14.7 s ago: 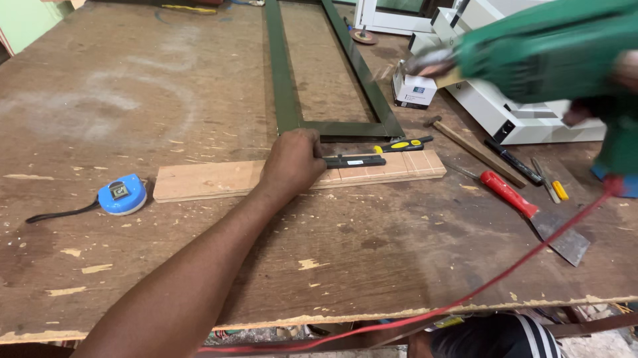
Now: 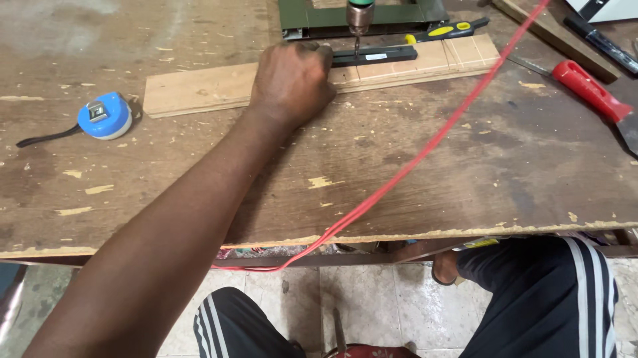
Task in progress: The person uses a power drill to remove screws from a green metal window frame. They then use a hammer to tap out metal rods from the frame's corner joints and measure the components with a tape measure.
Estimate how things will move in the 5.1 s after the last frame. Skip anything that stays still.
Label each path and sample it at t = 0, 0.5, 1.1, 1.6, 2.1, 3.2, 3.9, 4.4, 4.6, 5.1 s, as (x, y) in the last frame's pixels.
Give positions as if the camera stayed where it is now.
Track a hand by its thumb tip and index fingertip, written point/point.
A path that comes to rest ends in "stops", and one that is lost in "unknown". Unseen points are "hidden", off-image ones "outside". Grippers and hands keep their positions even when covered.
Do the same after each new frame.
green power drill with red cord: hidden hidden hidden outside (544, 1) (527, 28) (523, 29) (530, 27) stops
black metal strip with white label: (371, 56) (372, 57) (364, 57) (358, 59) (353, 61) (350, 59) stops
left hand: (319, 77)/(320, 66) (319, 77)/(320, 70) (326, 77)/(316, 53) (319, 73)/(313, 53) (309, 76)/(308, 56) (279, 69)/(286, 56) stops

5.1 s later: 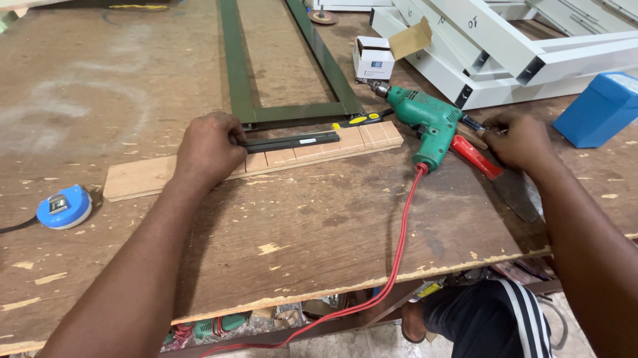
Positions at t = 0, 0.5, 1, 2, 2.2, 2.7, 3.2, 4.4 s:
small wooden-handled hammer: (469, 136) (469, 136) (469, 136) (468, 131) (468, 130) (496, 90) (339, 107) (349, 131)
black marker pen: (476, 125) (487, 120) (375, 127) (469, 127) (490, 109) stops
right hand: (484, 134)/(490, 124) (507, 131)/(510, 123) (407, 138)/(404, 133) (476, 136)/(476, 122) (489, 133)/(494, 127) (518, 116)/(519, 122) (387, 112)/(387, 105) (387, 143)/(388, 124)

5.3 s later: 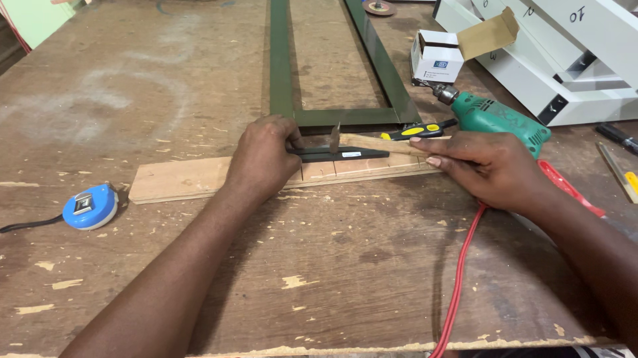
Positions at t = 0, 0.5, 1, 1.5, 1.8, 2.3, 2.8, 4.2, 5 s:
small wooden-handled hammer: (389, 145) (387, 146) (388, 146) (389, 147) (389, 147) (390, 133) (395, 139) (427, 115) (455, 132)
left hand: (289, 157)/(292, 150) (289, 159)/(292, 149) (287, 158)/(291, 150) (288, 157)/(291, 149) (289, 158)/(291, 149) (289, 158)/(290, 149) (288, 157)/(290, 148) (267, 145)/(270, 142) (264, 144)/(268, 140)
right hand: (437, 164)/(420, 143) (437, 163)/(420, 140) (435, 164)/(420, 141) (440, 164)/(423, 141) (443, 163)/(424, 146) (441, 157)/(424, 137) (445, 158)/(425, 140) (424, 156)/(421, 135) (382, 186)/(394, 142)

